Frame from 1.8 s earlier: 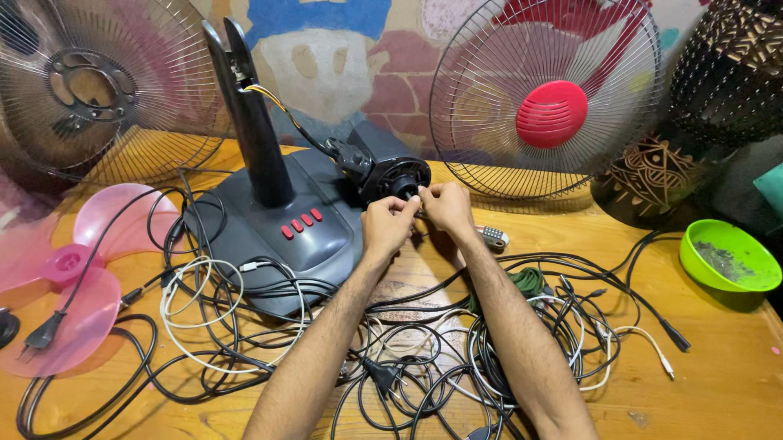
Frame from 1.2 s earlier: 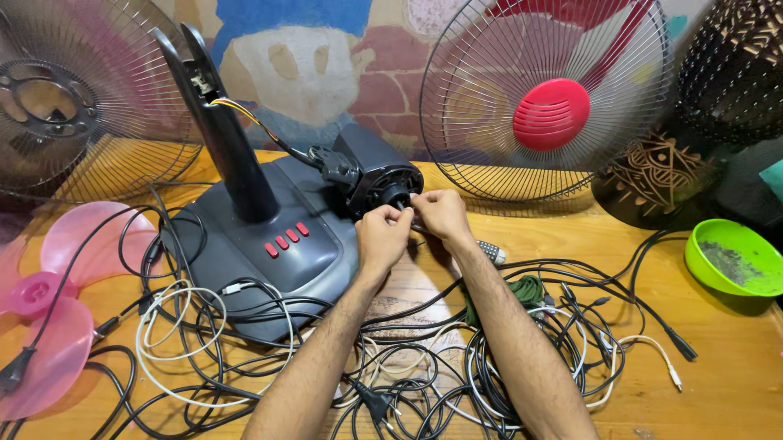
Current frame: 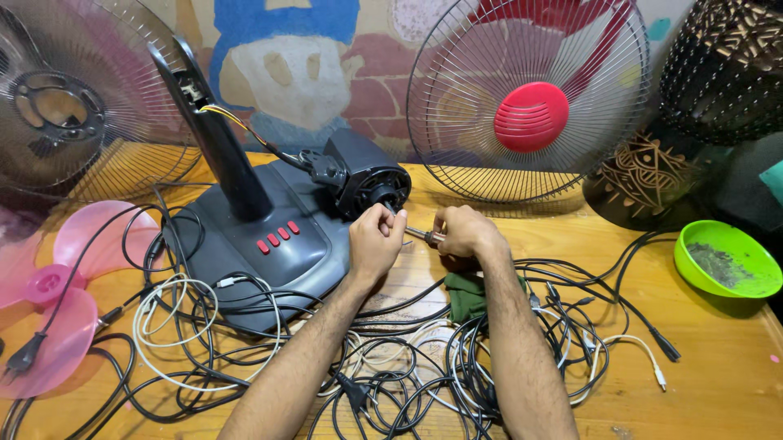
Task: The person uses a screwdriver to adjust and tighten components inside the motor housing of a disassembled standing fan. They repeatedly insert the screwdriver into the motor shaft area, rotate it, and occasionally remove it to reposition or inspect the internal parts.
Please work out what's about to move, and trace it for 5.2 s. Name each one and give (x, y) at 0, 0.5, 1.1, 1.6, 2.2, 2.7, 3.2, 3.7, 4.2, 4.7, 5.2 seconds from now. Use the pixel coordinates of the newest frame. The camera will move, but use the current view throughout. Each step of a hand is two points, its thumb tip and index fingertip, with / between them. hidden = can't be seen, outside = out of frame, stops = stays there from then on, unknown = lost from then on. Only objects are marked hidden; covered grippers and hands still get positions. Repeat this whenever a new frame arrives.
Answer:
left hand: (403, 212)/(389, 225) (409, 227)/(400, 196) (392, 221)/(398, 188) (392, 223)/(398, 191) (392, 224)/(398, 191) (395, 218)/(402, 192) (387, 209)/(398, 196) (395, 204)/(399, 195) (394, 204)/(397, 191) (393, 208)/(397, 194) (395, 206)/(398, 197)
right hand: (445, 250)/(440, 234) (447, 235)/(450, 227) (441, 244)/(433, 247) (442, 242)/(435, 246) (441, 235)/(431, 245) (432, 243)/(442, 236) (434, 253)/(442, 234) (442, 248)/(438, 233) (436, 252)/(437, 236) (442, 246)/(438, 234) (437, 252)/(439, 234)

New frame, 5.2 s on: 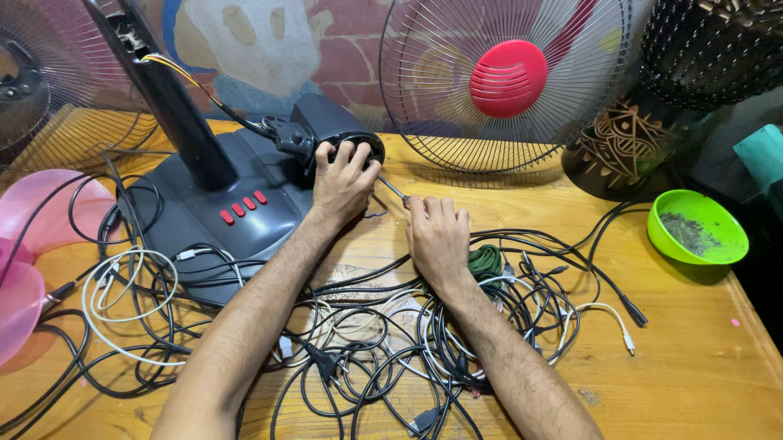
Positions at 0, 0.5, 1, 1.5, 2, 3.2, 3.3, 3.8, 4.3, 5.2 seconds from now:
screwdriver with red and grey handle: (406, 202) (407, 203) (407, 201) (404, 202) (405, 211) (405, 214) (405, 214) (404, 216) (400, 216) (408, 229)
black fan motor housing: (338, 134) (338, 136) (338, 137) (337, 136) (326, 138) (335, 153) (334, 152) (333, 153) (328, 151) (316, 145)
left hand: (369, 175)/(371, 166) (368, 177)/(370, 165) (369, 175)/(370, 167) (370, 176)/(371, 169) (376, 210)/(362, 181) (388, 183)/(377, 173) (388, 183)/(377, 173) (391, 182)/(378, 172) (388, 181)/(378, 167) (347, 199)/(356, 181)
right hand: (411, 223)/(412, 204) (421, 216)/(416, 201) (417, 217)/(413, 199) (419, 214)/(413, 204) (424, 220)/(417, 205) (427, 227)/(418, 205) (428, 227)/(418, 206) (416, 228)/(415, 206) (408, 229)/(414, 207) (377, 179)/(383, 164)

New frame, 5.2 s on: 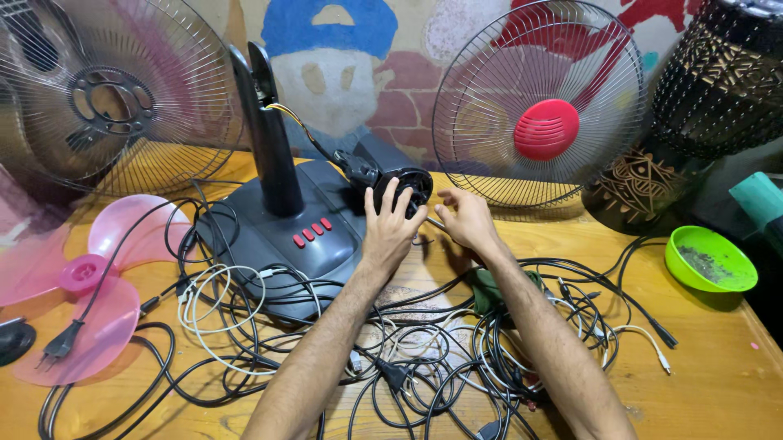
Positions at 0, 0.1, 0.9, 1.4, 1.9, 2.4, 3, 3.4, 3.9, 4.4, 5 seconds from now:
left hand: (413, 222)/(423, 206) (413, 220)/(421, 207) (397, 225)/(404, 208) (397, 223)/(405, 209) (398, 233)/(407, 210) (397, 221)/(404, 207) stops
right hand: (437, 206)/(440, 193) (436, 205)/(441, 188) (411, 213)/(420, 204) (411, 211)/(415, 204) (407, 211)/(416, 198) (410, 210)/(412, 202) (414, 211)/(414, 205) (410, 212)/(412, 202) (417, 211)/(413, 205) (412, 215)/(417, 205) (412, 216)/(413, 204)

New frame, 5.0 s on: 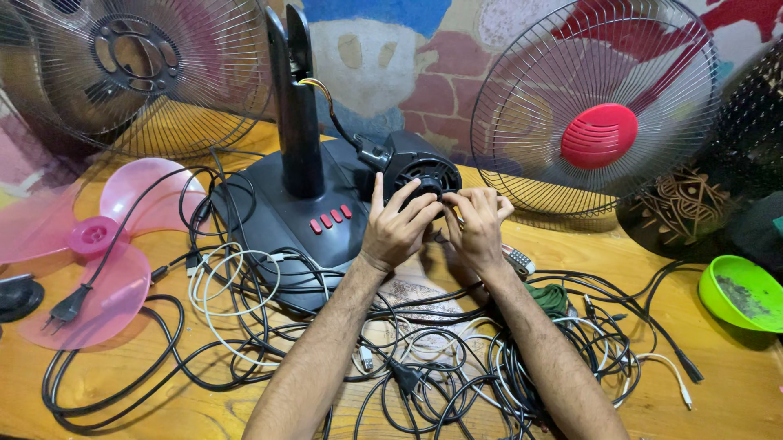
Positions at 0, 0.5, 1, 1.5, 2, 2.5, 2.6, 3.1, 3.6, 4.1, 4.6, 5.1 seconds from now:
screwdriver with red and grey handle: (508, 254) (508, 254) (508, 254) (508, 254) (508, 254) (508, 254) (508, 254) (508, 254) (508, 254) (508, 254) (491, 244) (499, 248)
black fan motor housing: (417, 166) (418, 167) (418, 168) (419, 166) (419, 167) (419, 168) (420, 168) (419, 168) (421, 168) (426, 172) (438, 181) (439, 181)
left hand: (430, 214)/(438, 203) (431, 217)/(439, 204) (434, 217)/(440, 204) (432, 218)/(443, 205) (433, 218)/(442, 206) (430, 219)/(442, 208) (431, 219)/(443, 208) (430, 220)/(442, 209) (433, 221)/(446, 209) (445, 231)/(449, 221) (450, 247)/(464, 235) (461, 250)/(466, 238)
right hand: (442, 208)/(446, 196) (448, 207)/(447, 197) (449, 208)/(450, 201) (451, 207)/(449, 197) (450, 208)/(449, 199) (447, 212)/(453, 201) (449, 210)/(452, 201) (447, 213)/(453, 199) (450, 212)/(450, 199) (468, 209)/(462, 201) (490, 229)/(490, 220) (495, 254)/(492, 234)

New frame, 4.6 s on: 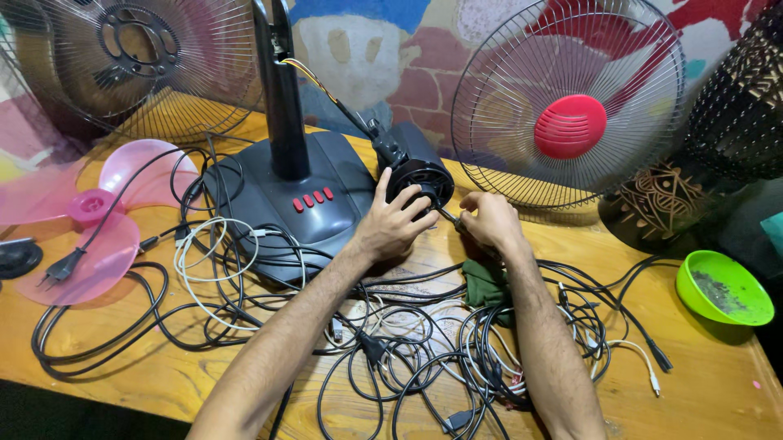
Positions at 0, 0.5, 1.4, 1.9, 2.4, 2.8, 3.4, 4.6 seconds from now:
screwdriver with red and grey handle: (460, 225) (467, 228) (472, 254) (470, 253) (472, 251) (468, 249) (461, 260) (447, 268)
left hand: (421, 227)/(433, 214) (431, 230)/(435, 218) (453, 228)/(456, 239) (452, 224)/(453, 234) (460, 223)/(450, 232) (451, 223)/(450, 233) (452, 233)/(451, 238) (439, 240)/(439, 248)
right hand: (464, 214)/(465, 207) (468, 239)/(468, 220) (473, 254)/(466, 249) (473, 247)/(463, 244) (465, 260)/(473, 235) (465, 265)/(476, 233) (470, 243)/(474, 234) (438, 202)/(444, 196)

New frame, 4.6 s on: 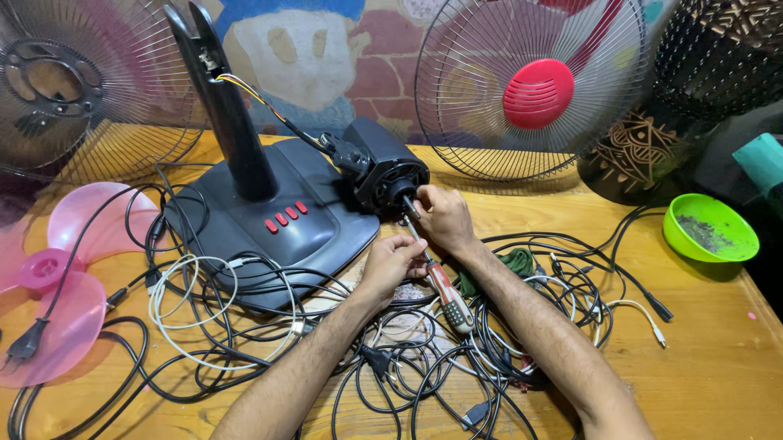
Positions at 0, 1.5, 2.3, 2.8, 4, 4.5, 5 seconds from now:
screwdriver with red and grey handle: (434, 271) (423, 285) stops
left hand: (422, 241)/(424, 249) (406, 259)/(396, 257) (64, 367)/(49, 364) (6, 416)/outside (1, 409)/outside (79, 379)/(54, 373) (288, 319)/(274, 307)
right hand: (414, 202)/(419, 194) (370, 242)/(365, 229) (51, 342)/(31, 333) outside outside (135, 321)/(133, 312) (354, 284)/(358, 270)

